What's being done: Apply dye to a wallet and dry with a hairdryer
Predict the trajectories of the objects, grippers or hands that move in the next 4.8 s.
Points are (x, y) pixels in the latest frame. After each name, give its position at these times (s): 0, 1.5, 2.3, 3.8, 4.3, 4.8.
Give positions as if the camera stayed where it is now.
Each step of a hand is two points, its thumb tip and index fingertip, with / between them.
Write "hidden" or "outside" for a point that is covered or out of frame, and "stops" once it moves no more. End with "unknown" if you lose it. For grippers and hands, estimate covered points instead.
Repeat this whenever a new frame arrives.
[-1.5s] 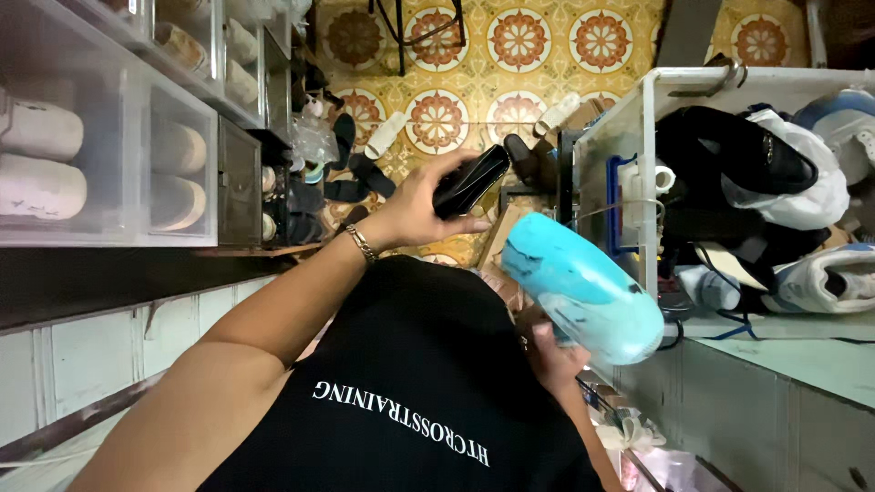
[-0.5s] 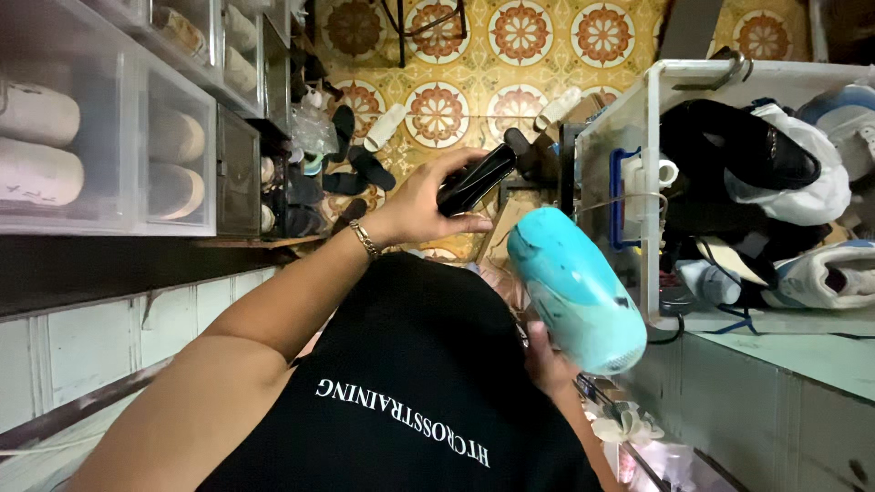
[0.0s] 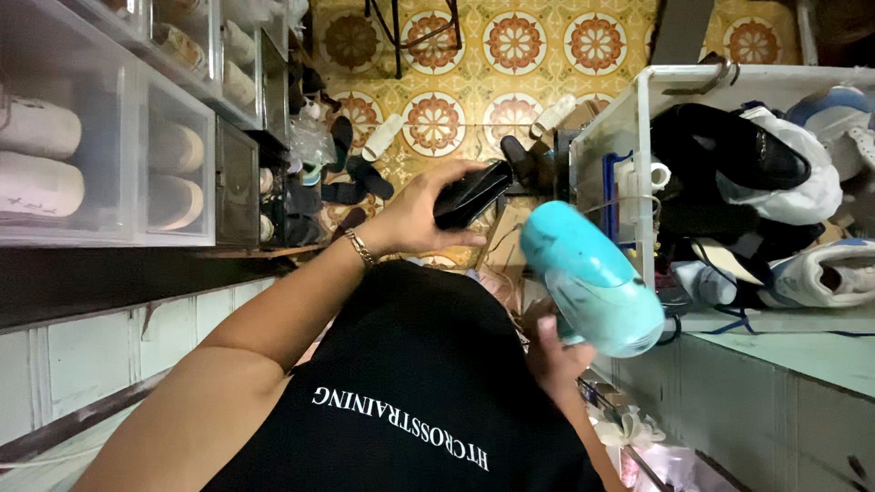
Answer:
left hand: (482, 244)/(488, 170) (479, 250)/(486, 162) (479, 243)/(486, 160) (479, 219)/(485, 160) (475, 205)/(485, 151) (477, 206)/(488, 153)
right hand: (530, 316)/(561, 298) (537, 311)/(549, 305) (547, 313)/(564, 315) (542, 310)/(565, 299) (553, 311)/(549, 303) (532, 312)/(567, 292)

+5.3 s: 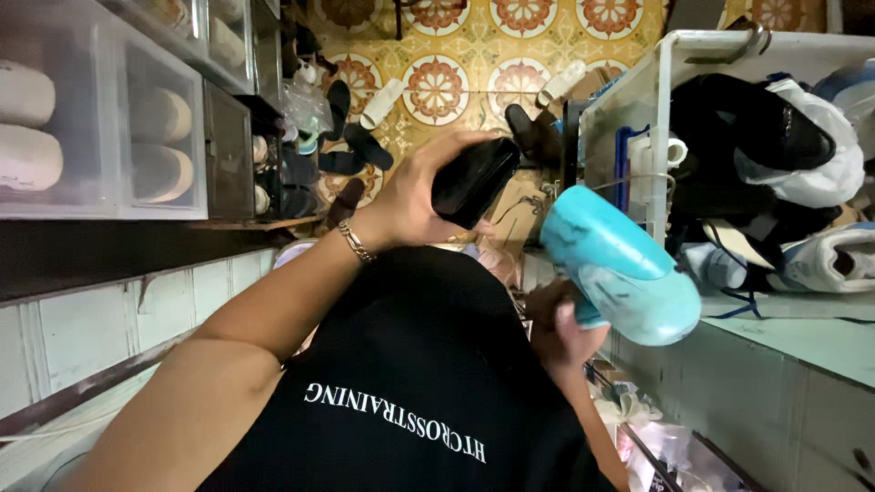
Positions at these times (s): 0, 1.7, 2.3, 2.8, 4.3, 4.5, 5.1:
black checkered wallet: (474, 182) (491, 185) (491, 183) (498, 172) (510, 175) (511, 173) (510, 168)
turquoise hair dryer: (619, 265) (621, 271) (635, 274) (633, 289) (629, 308) (625, 304) (601, 318)
left hand: (493, 233)/(498, 140) (503, 243)/(508, 152) (503, 244)/(513, 152) (518, 225)/(527, 169) (532, 220)/(531, 132) (531, 215)/(530, 131) (512, 187)/(519, 114)
right hand: (554, 303)/(576, 280) (546, 306)/(573, 284) (598, 323)/(580, 292) (603, 315)/(580, 299) (571, 339)/(571, 310) (572, 337)/(569, 297) (578, 333)/(576, 298)

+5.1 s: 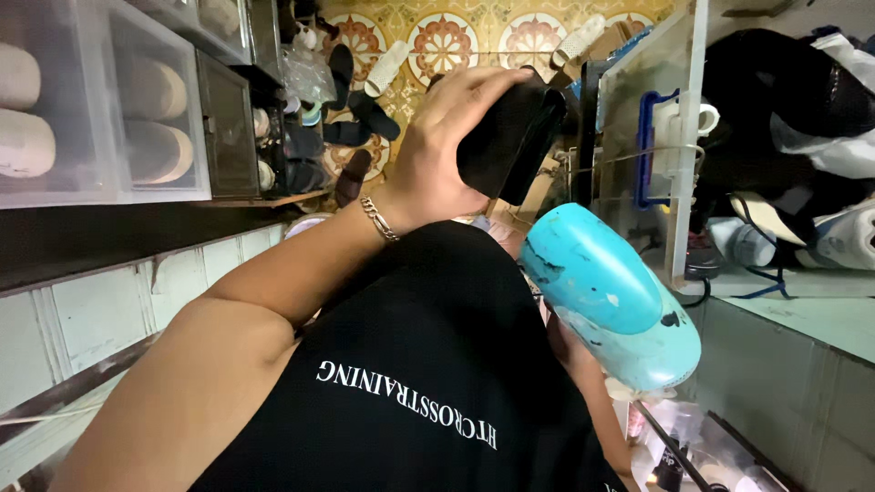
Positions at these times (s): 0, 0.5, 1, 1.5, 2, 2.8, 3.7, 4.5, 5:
black checkered wallet: (511, 139) (511, 147) (511, 162) (514, 154) (546, 184) (612, 257) (583, 262) (550, 303) (521, 332)
turquoise hair dryer: (610, 295) (637, 281) (672, 266) (819, 143) (746, 188) (746, 188) (746, 188) hidden hidden
left hand: (514, 161)/(522, 77) (513, 159)/(524, 84) (533, 221)/(532, 102) (540, 214)/(536, 110) (563, 246)/(575, 142) (609, 279)/(658, 218) (573, 286)/(632, 226) (538, 316)/(604, 276) (499, 353)/(574, 311)
right hand: (585, 309)/(584, 273) (580, 304)/(615, 277) (610, 296)/(607, 287) (756, 192)/(795, 190) (734, 183)/(767, 176) (667, 279)/(722, 210) (653, 298)/(700, 235) (594, 334)/(665, 290) (559, 366)/(631, 328)

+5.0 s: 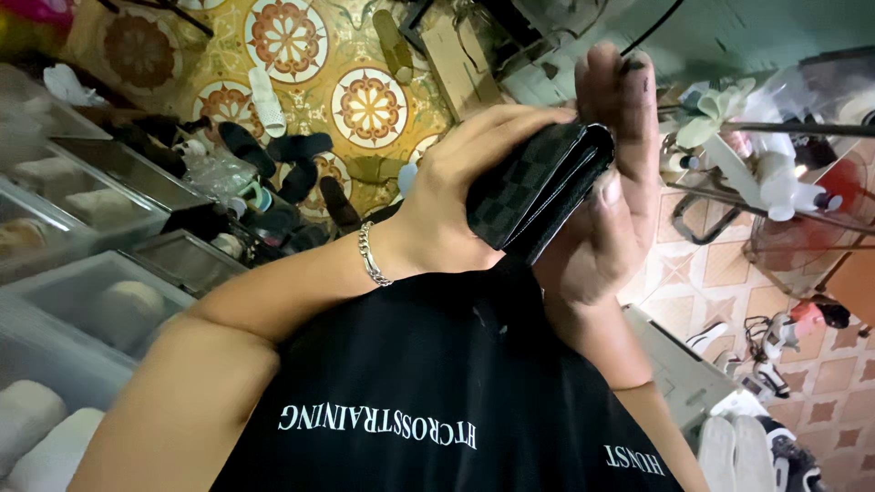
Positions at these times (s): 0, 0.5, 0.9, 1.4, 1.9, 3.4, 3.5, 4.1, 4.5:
black checkered wallet: (540, 190) (537, 221) (549, 231) (614, 219) (677, 204) (680, 183) (681, 183) (687, 184) (687, 187)
left hand: (542, 226)/(566, 120) (528, 250)/(566, 157) (543, 271)/(578, 170) (608, 258)/(646, 157) (664, 238)/(713, 134) (702, 209)/(712, 113) (699, 209)/(712, 114) (700, 210)/(719, 117) (696, 218)/(719, 120)
right hand: (602, 182)/(639, 73) (607, 223)/(636, 115) (630, 239)/(651, 128) (681, 223)/(720, 115) (750, 217)/(785, 86) (760, 241)/(736, 155) (770, 242)/(761, 151) (789, 241)/(765, 146) (790, 235)/(778, 140)

